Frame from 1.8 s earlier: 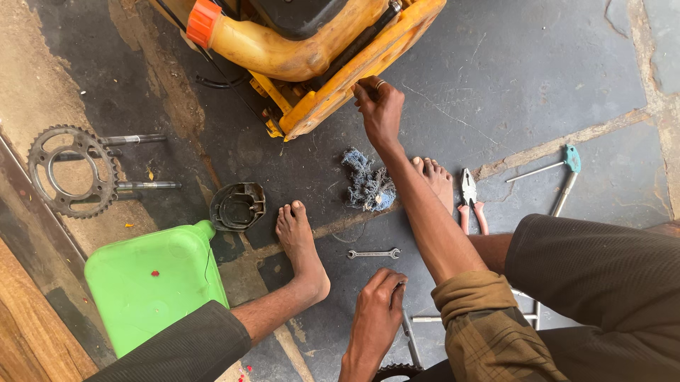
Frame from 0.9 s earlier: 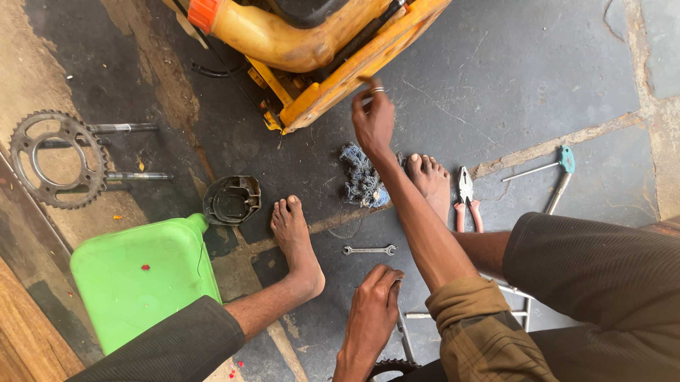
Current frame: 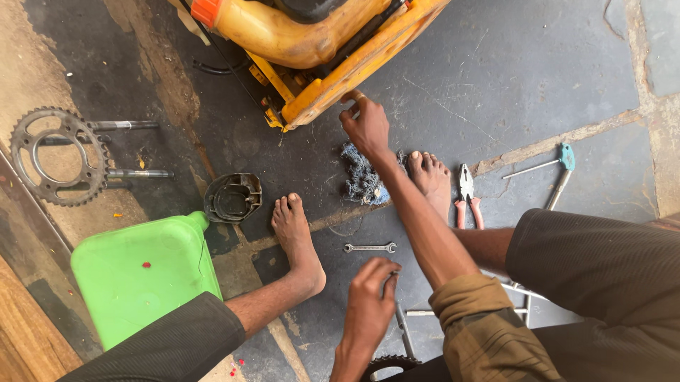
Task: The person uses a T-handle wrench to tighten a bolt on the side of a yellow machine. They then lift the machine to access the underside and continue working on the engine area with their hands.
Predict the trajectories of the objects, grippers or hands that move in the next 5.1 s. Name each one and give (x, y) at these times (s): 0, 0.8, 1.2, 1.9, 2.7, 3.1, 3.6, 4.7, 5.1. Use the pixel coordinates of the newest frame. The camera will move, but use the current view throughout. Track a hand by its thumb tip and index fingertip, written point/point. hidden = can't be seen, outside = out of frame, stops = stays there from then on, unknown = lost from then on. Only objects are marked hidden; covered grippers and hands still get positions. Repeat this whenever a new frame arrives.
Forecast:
small metal bolt: hidden (275, 244) (335, 115) (324, 92) (328, 89) (325, 88) (325, 88) (327, 87) hidden
left hand: (396, 277)/(401, 267) (264, 251)/(254, 247) (283, 245)/(276, 235) (301, 242)/(299, 231) (306, 242)/(308, 230) (307, 241)/(310, 230) (309, 241)/(312, 229) stops
right hand: (347, 113)/(344, 98) (279, 244)/(263, 242) (337, 116)/(340, 107) (329, 91)/(329, 86) (330, 85)/(329, 86) (328, 82)/(329, 84) (326, 86)/(326, 86) (327, 86)/(327, 90) (327, 87)/(330, 86)

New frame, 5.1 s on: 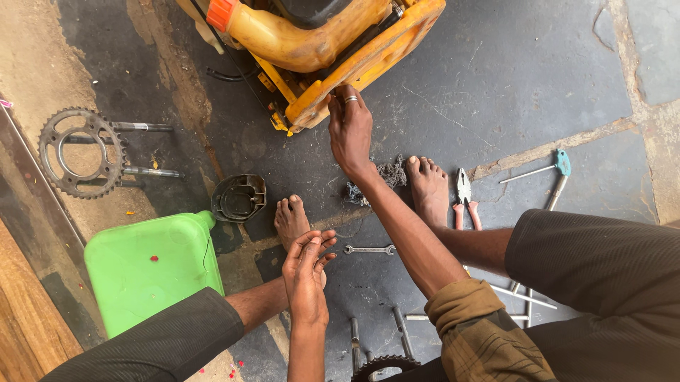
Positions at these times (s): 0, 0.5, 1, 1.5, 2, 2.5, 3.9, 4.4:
steel T-handle socket wrench: hidden hidden hidden hidden hidden hidden (652, 234) outside
left hand: (314, 240)/(319, 232) (316, 241)/(322, 232) (315, 241)/(320, 233) (317, 241)/(323, 232) (325, 233)/(331, 224) (363, 216)/(369, 208) (401, 184)/(410, 178) (476, 152)/(499, 147)
right hand: (331, 96)/(334, 95) (333, 89)/(332, 83) (336, 97)/(338, 93) (337, 85)/(333, 93) (345, 85)/(334, 95) (512, 46)/(506, 28) outside/(656, 224) outside/(670, 220)

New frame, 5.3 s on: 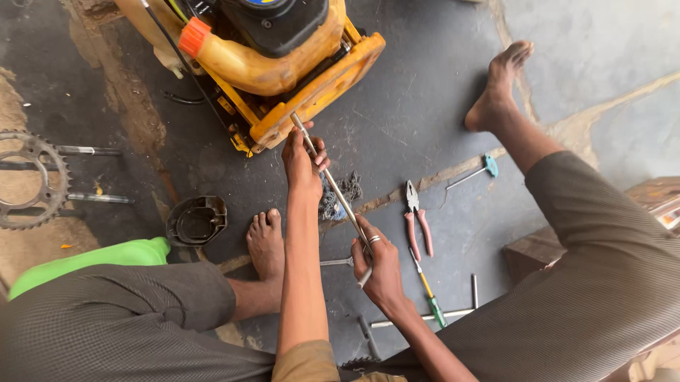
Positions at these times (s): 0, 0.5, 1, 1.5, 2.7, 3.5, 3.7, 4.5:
steel T-handle socket wrench: (336, 189) (344, 185) (348, 173) (345, 173) (340, 174) (343, 173) (346, 175) (341, 173)
left hand: (295, 130)/(310, 125) (318, 133)/(331, 131) (347, 161)/(354, 167) (348, 161)/(352, 168) (340, 155)/(345, 163) (339, 152)/(344, 160) (340, 151)/(345, 160) (334, 151)/(340, 159)
right hand: (357, 243)/(359, 216) (378, 220)/(360, 218) (374, 259)/(398, 224) (389, 248)/(404, 230) (385, 235)/(372, 247) (392, 233)/(378, 243) (385, 244)/(393, 237) (390, 230)/(377, 241)

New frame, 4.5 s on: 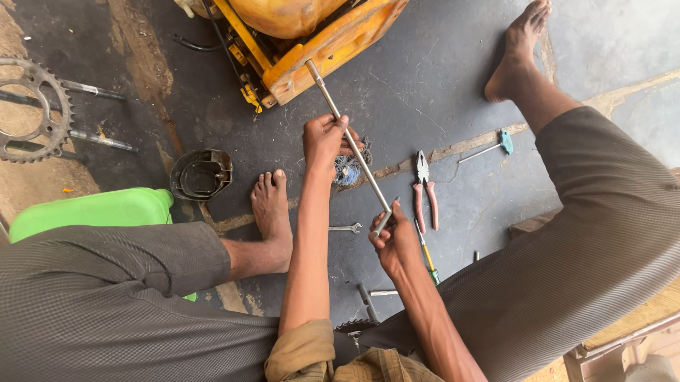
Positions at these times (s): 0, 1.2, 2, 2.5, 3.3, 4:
left hand: (345, 117)/(350, 126) (349, 115)/(350, 122) (360, 199)/(359, 213) (374, 207)/(359, 218) (358, 170)/(359, 171) (369, 166)/(370, 172)
right hand: (395, 203)/(381, 214) (366, 188)/(371, 193) (386, 173)/(381, 186) (401, 206)/(422, 179) (379, 184)/(363, 195) (367, 188)/(376, 213)

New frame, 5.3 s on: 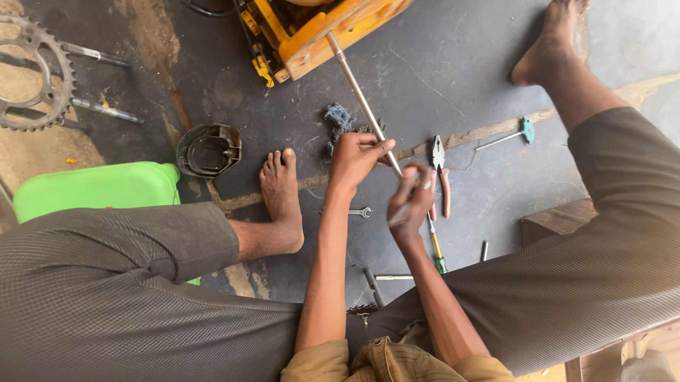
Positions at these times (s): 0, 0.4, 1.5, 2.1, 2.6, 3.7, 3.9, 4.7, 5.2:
steel T-handle socket wrench: (369, 112) (363, 118) (365, 110) (383, 111) (387, 107) (380, 104) (380, 100) (375, 108) (372, 104)
left hand: (393, 143)/(392, 149) (379, 137)/(380, 141) (384, 123)/(383, 128) (366, 73)/(369, 68) (373, 70)/(375, 62) (367, 78)/(371, 71) (374, 86)/(377, 73) (381, 86)/(387, 93) (373, 86)/(378, 93)
right hand: (411, 169)/(408, 171) (414, 169)/(396, 170) (402, 166)/(392, 181) (410, 158)/(409, 164) (416, 158)/(418, 158) (416, 138)/(405, 147) (417, 136)/(412, 141) (413, 168)/(398, 180) (399, 168)/(415, 157)

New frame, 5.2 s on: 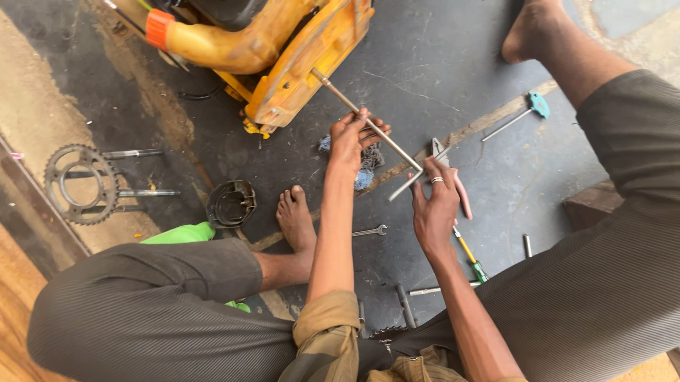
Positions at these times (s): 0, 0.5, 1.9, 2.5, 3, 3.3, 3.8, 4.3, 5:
right hand: (413, 177)/(427, 161) (423, 179)/(429, 169) (423, 167)/(419, 181) (429, 173)/(424, 183) (428, 177)/(426, 177) (428, 167)/(417, 184) (433, 170)/(426, 183) (425, 174)/(427, 188) (418, 181)/(425, 194)

